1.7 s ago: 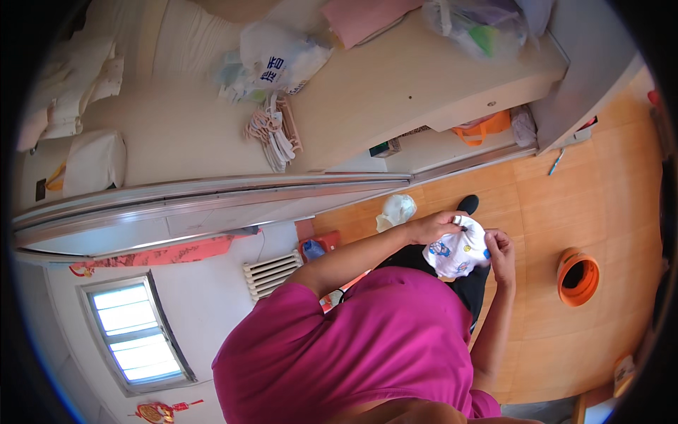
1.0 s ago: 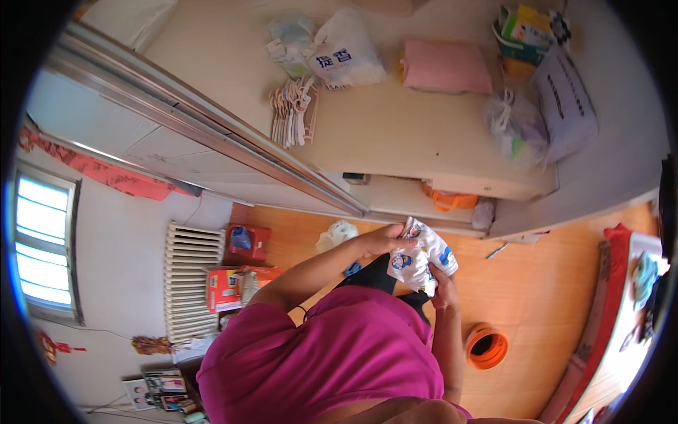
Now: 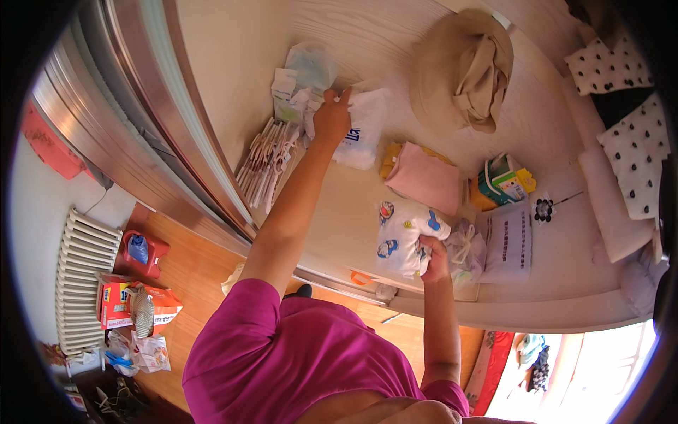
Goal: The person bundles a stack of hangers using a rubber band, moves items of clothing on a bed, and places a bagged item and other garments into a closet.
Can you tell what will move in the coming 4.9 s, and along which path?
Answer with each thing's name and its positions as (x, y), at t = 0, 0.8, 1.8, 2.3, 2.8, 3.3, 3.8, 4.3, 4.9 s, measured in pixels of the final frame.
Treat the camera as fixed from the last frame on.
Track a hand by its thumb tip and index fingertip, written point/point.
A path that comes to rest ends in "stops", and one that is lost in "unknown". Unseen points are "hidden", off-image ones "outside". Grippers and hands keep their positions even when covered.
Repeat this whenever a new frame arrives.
white cartoon-print garment: (408, 237) (361, 96) (362, 118) hidden hidden hidden hidden hidden hidden
white plastic bag with blue lettering: (356, 127) (328, 123) (345, 127) (348, 141) (370, 164) (370, 164) hidden hidden hidden
left hand: (349, 113)/(351, 102) (355, 154)/(361, 147) (371, 151)/(368, 128) (351, 117)/(349, 104) (419, 255)/(426, 246) (388, 342)/(388, 336) (416, 334)/(412, 329) (474, 357)/(471, 354) (510, 352)/(507, 348)
right hand: (421, 240)/(416, 229) (366, 93)/(363, 85) (382, 126)/(389, 116) (386, 308)/(385, 303) (311, 394)/(305, 393) (345, 408)/(342, 405) (390, 408)/(387, 406) (400, 411)/(397, 410) (481, 422)/(478, 420)

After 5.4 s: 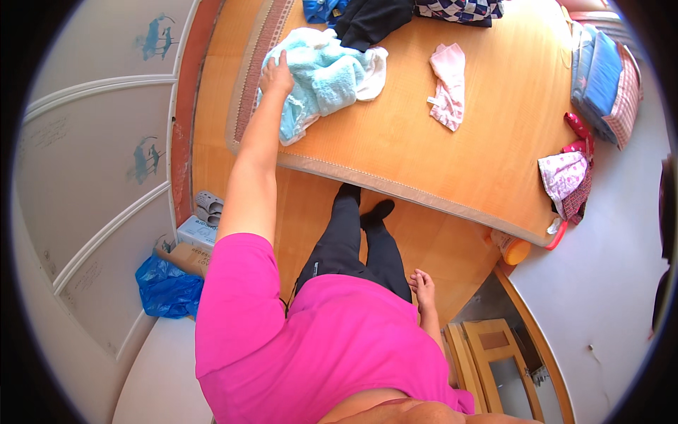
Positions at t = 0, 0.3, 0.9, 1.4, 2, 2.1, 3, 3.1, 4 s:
light blue fleece garment: (320, 79) (323, 78) (394, 158) (418, 182) (417, 180) (418, 180) (464, 192) (466, 199) (444, 234)
black garment: (371, 19) (371, 19) (371, 19) (394, 23) (397, 47) (407, 46) (425, 146) (426, 157) (443, 286)
blue pineapple-print garment: (322, 10) (322, 10) (322, 10) (322, 10) (347, 15) (350, 20) (403, 195) (407, 210) (391, 303)
left hand: (287, 76)/(283, 53) (289, 85)/(287, 64) (398, 161)/(393, 151) (384, 52)/(378, 39) (360, 58)/(360, 49) (373, 71)/(373, 61) (444, 254)/(443, 249) (446, 261)/(445, 255) (386, 331)/(374, 336)
right hand: (418, 274)/(416, 270) (416, 270)/(414, 267) (425, 177)/(420, 173) (446, 231)/(440, 227) (436, 234)/(439, 231) (437, 233)/(441, 229) (444, 204)/(434, 212) (447, 214)/(437, 221) (437, 252)/(426, 241)

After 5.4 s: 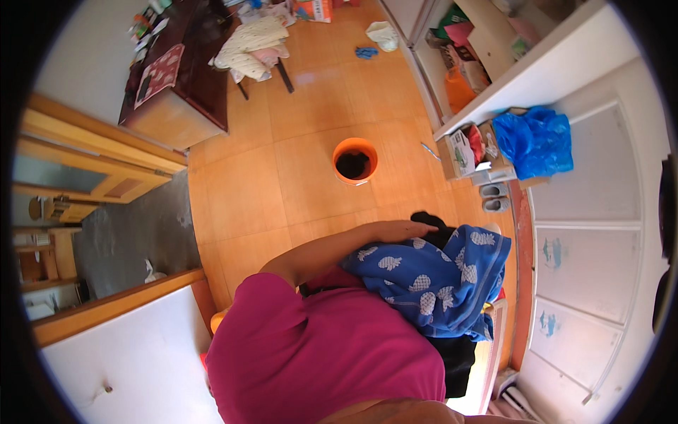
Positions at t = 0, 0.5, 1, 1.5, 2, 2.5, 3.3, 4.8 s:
light blue fleece garment: hidden hidden hidden hidden (416, 343) (421, 333) (434, 356) (434, 356)
black garment: hidden hidden hidden hidden (369, 276) (404, 271) (404, 371) (404, 371)
blue pineapple-print garment: (434, 278) hidden hidden hidden (434, 301) (451, 304) (441, 384) (441, 384)
small pink cloth: (410, 395) (410, 395) (410, 395) (410, 395) (410, 395) (410, 395) (410, 395) (321, 358)
left hand: (428, 238)/(440, 236) (392, 214)/(399, 222) (426, 235)/(425, 241) (436, 227)/(434, 233) (411, 181)/(406, 182) (407, 170)/(403, 171) (377, 176)/(376, 175) (336, 171)/(335, 170)

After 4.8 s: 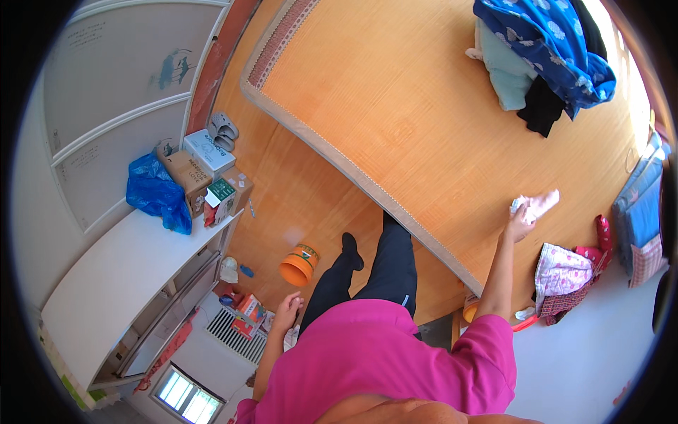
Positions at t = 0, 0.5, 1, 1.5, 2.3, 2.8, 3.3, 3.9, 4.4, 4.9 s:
small pink cloth: (536, 206) (289, 224) (433, 59) (264, 184) outside (281, 168) outside (289, 99) (367, 174) hidden
left hand: (299, 300)/(300, 294) (332, 265)/(331, 257) (344, 149)/(327, 134) (345, 141)/(334, 132) (348, 156)/(334, 145) (344, 144)/(329, 132) (361, 160)/(346, 143) (342, 161)/(327, 145) (341, 154)/(325, 140) (341, 151)/(326, 139)
right hand: (522, 205)/(527, 210) (290, 193)/(290, 187) (479, 87)/(484, 75) (247, 127)/(244, 126) outside (264, 122)/(252, 123) outside (317, 73)/(303, 70) (377, 184)/(373, 179) unknown

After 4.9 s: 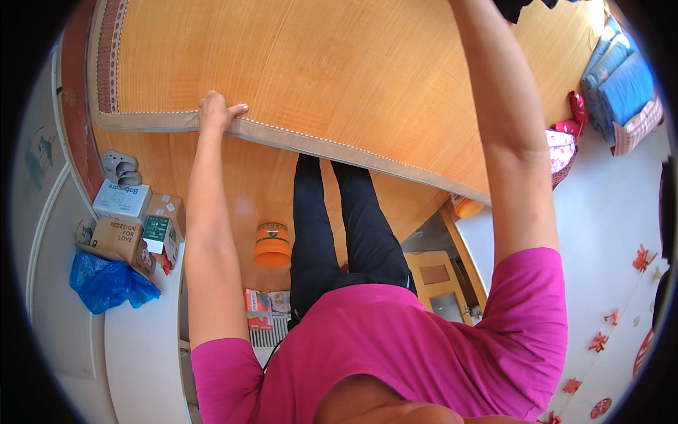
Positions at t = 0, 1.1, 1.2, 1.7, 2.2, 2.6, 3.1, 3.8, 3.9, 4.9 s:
small pink cloth: hidden (430, 240) (404, 267) (434, 128) (424, 93) (417, 91) (426, 98) (512, 123) (505, 142) (464, 235)
multicolor dotted jacket with pale lining: (560, 154) (560, 154) (560, 154) (560, 154) (548, 158) (551, 161) (546, 165) (534, 172) (536, 175) (529, 155)
left hand: (244, 108)/(217, 105) (250, 134)/(237, 131) (272, 142)/(260, 137) (437, 145)/(433, 126) (415, 108)/(415, 88) (410, 108)/(410, 87) (417, 108)/(421, 91) (517, 125)/(520, 117) (512, 141)/(514, 134) (471, 236)/(477, 241)

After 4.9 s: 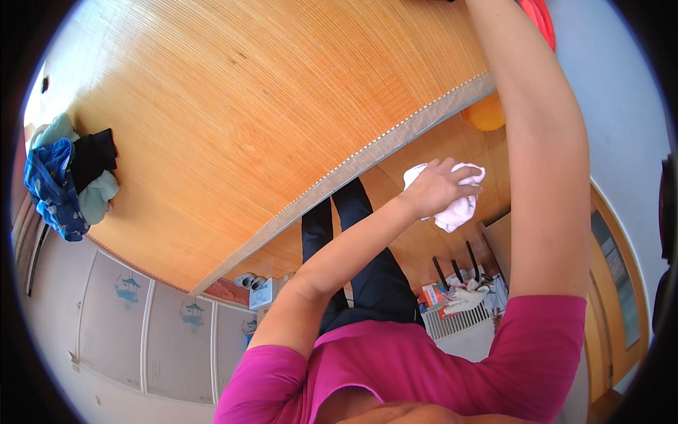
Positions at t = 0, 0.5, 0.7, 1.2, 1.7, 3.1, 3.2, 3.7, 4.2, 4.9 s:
small pink cloth: (449, 196) (173, 157) (413, 147) (175, 125) (371, 83) (555, 60) (521, 42) (437, 164) (243, 169) (240, 67)
crumpled white tissue: (495, 23) (495, 23) (495, 23) (509, 40) (302, 90) (264, 100) (269, 97) (271, 93) (209, 254) (367, 332)
left hand: (455, 196)/(478, 192) (189, 145)/(178, 141) (386, 169)/(395, 148) (179, 141)/(157, 127) (311, 89)/(317, 80) (273, 134)/(249, 116) (277, 131)/(254, 113) (281, 127)/(257, 108) (219, 249)/(222, 244) (371, 331)/(380, 327)
right hand: outside (404, 193)/(410, 181) (411, 203)/(416, 180) (476, 33)/(502, 23) (324, 150)/(324, 121) (569, 44)/(603, 46) (524, 16)/(549, 4) (447, 170)/(455, 146) (256, 187)/(240, 177) (228, 46)/(231, 43)

